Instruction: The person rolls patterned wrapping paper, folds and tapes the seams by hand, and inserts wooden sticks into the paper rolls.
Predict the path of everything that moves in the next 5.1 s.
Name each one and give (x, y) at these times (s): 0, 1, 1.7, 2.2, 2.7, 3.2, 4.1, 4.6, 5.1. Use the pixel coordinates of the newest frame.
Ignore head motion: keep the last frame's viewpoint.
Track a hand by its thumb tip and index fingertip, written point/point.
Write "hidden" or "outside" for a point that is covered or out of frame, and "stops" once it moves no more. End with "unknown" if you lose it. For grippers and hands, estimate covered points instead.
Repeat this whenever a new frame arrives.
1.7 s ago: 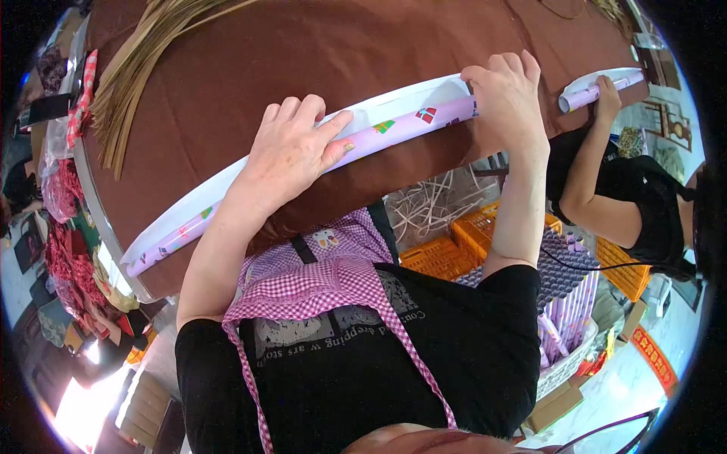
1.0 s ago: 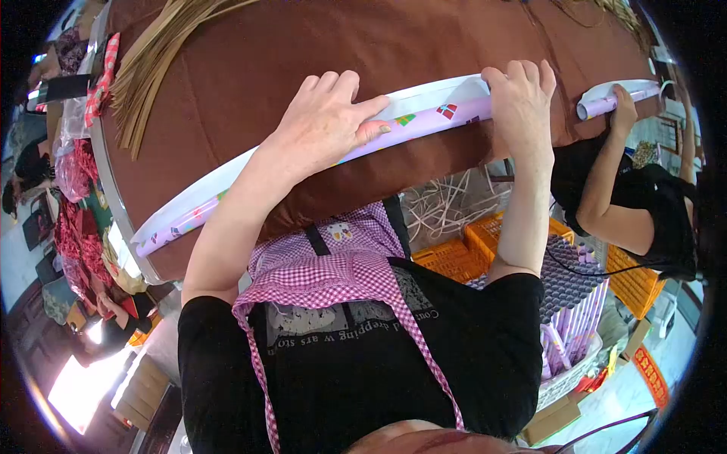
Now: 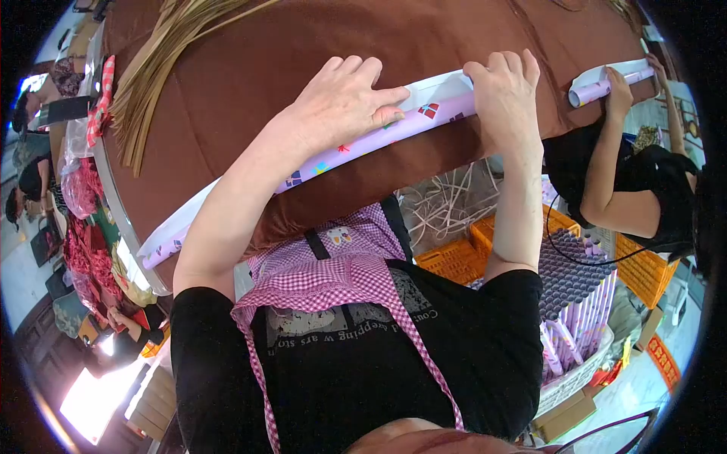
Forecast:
white tape roll: hidden hidden (485, 78) (495, 80) (496, 86) (497, 74) (500, 70) (505, 70) (510, 70)
left hand: (399, 116)/(402, 96) (450, 94)/(450, 80) (469, 80)/(468, 67) (471, 82)/(467, 74) (473, 81)/(468, 79) (473, 81)/(469, 79) stops
right hand: (484, 79)/(474, 72) (484, 80)/(476, 73) (496, 83)/(496, 72) (502, 87)/(501, 72) (494, 87)/(492, 78) (495, 87)/(490, 82) (490, 88)/(491, 86) (492, 87)/(494, 88) (506, 87)/(508, 88)

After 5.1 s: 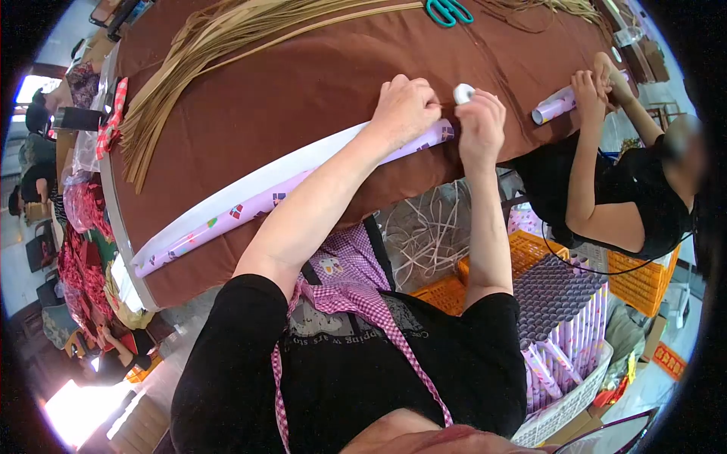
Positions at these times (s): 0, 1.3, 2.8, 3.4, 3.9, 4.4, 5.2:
lilac patterned wrapping paper roll: (289, 183) (287, 180) (285, 180) (280, 183) (264, 189) (228, 206) (269, 191)
white tape roll: (463, 94) (457, 120) (439, 53) stops
left hand: (436, 108)/(433, 111) (445, 115)/(456, 104) (422, 88)/(431, 64) (428, 85)/(428, 65) (251, 207)/(247, 207) (177, 244)/(166, 238) (181, 244)/(170, 231)
right hand: (461, 110)/(462, 110) (459, 127)/(453, 111) (447, 55)/(446, 43) (414, 146)/(413, 124) (428, 136)/(417, 116) (444, 132)/(437, 104) (241, 209)/(241, 185)

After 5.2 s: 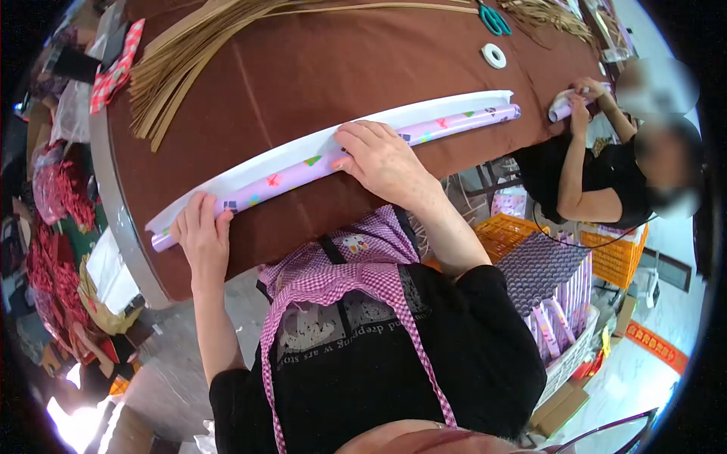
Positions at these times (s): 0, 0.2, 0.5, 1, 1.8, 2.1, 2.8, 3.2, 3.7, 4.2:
lilac patterned wrapping paper roll: (338, 153) (352, 147) (365, 147) (365, 143) (310, 163) (301, 165) (302, 165) (302, 166) (301, 167) (290, 170)
left hand: (225, 212)/(211, 196) (226, 212)/(212, 196) (224, 211)/(212, 196) (223, 210)/(211, 197) (230, 215)/(209, 202) (230, 217)/(207, 203) (240, 209)/(216, 197) (225, 208)/(200, 199) (190, 221)/(175, 215) (141, 243)/(137, 240)
right hand: (339, 164)/(341, 138) (383, 141)/(383, 120) (445, 114)/(446, 101) (511, 97)/(507, 95) (325, 167)/(309, 145) (286, 194)/(271, 165) unknown

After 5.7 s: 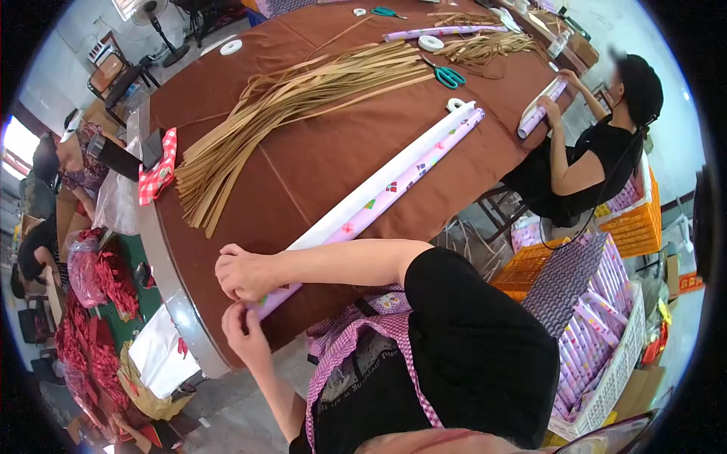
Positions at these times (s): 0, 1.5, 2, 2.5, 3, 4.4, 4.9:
lilac patterned wrapping paper roll: (384, 191) (341, 224) (324, 241) stops
left hand: (250, 313)/(240, 304) (228, 302)/(222, 289) (234, 305)/(235, 300) stops
right hand: (239, 293)/(243, 299) (234, 280)/(231, 285) (244, 283)/(242, 290) (244, 294)/(241, 290) (244, 291)/(241, 289) stops

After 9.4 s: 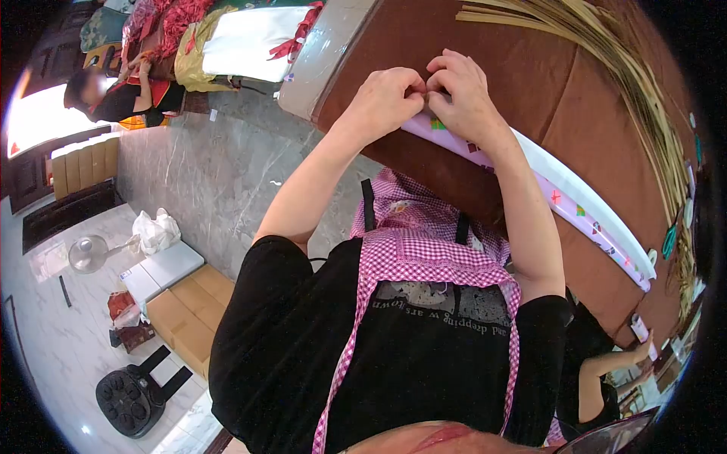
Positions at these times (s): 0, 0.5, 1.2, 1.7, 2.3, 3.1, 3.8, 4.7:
lilac patterned wrapping paper roll: (549, 191) (549, 190) (550, 191) (551, 192) (552, 191) (562, 202) (564, 204) (571, 206)
white tape backing strip: hidden hidden hidden hidden hidden hidden (539, 142) (596, 309)
left hand: (417, 96)/(418, 87) (408, 91)/(409, 84) (406, 84)/(404, 78) (414, 88)/(413, 82) (417, 87)/(412, 82) (430, 143)/(433, 123) (429, 135)/(433, 123) (425, 131)/(437, 119)
right hand: (436, 94)/(436, 91) (439, 90)/(440, 89) (439, 89)/(443, 89) (440, 89)/(443, 88) (440, 88)/(444, 88) (439, 86)/(442, 86) (563, 140)/(559, 131) (570, 403)/(575, 396)

